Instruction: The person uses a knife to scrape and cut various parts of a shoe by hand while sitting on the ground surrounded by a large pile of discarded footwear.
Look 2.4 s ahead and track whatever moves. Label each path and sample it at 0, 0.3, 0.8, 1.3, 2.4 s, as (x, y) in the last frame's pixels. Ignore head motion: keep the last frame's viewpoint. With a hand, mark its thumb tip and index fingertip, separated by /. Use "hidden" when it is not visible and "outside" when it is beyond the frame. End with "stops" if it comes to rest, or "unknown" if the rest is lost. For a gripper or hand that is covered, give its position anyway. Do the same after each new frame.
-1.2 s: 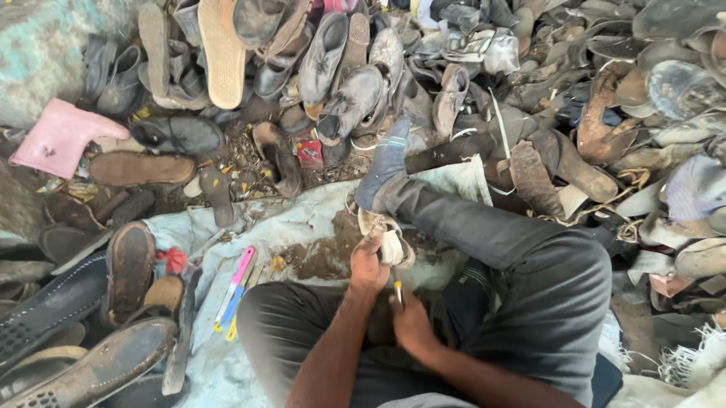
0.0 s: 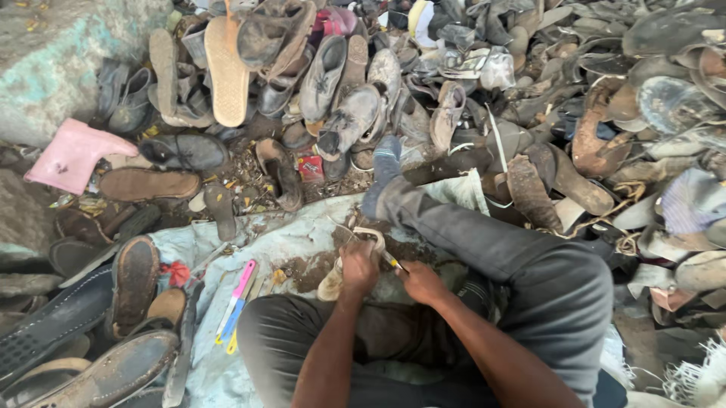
yellow-handled knife: (392, 262) (386, 258) (390, 287) (379, 281) (395, 270)
left hand: (378, 247)/(377, 242) (371, 234)/(369, 234) (367, 238)/(363, 236) (357, 241)/(357, 232) (372, 242)/(365, 242)
right hand: (394, 267)/(394, 268) (388, 270)/(391, 269) (389, 291)/(390, 288) (389, 302)/(388, 296) (404, 282)/(404, 273)

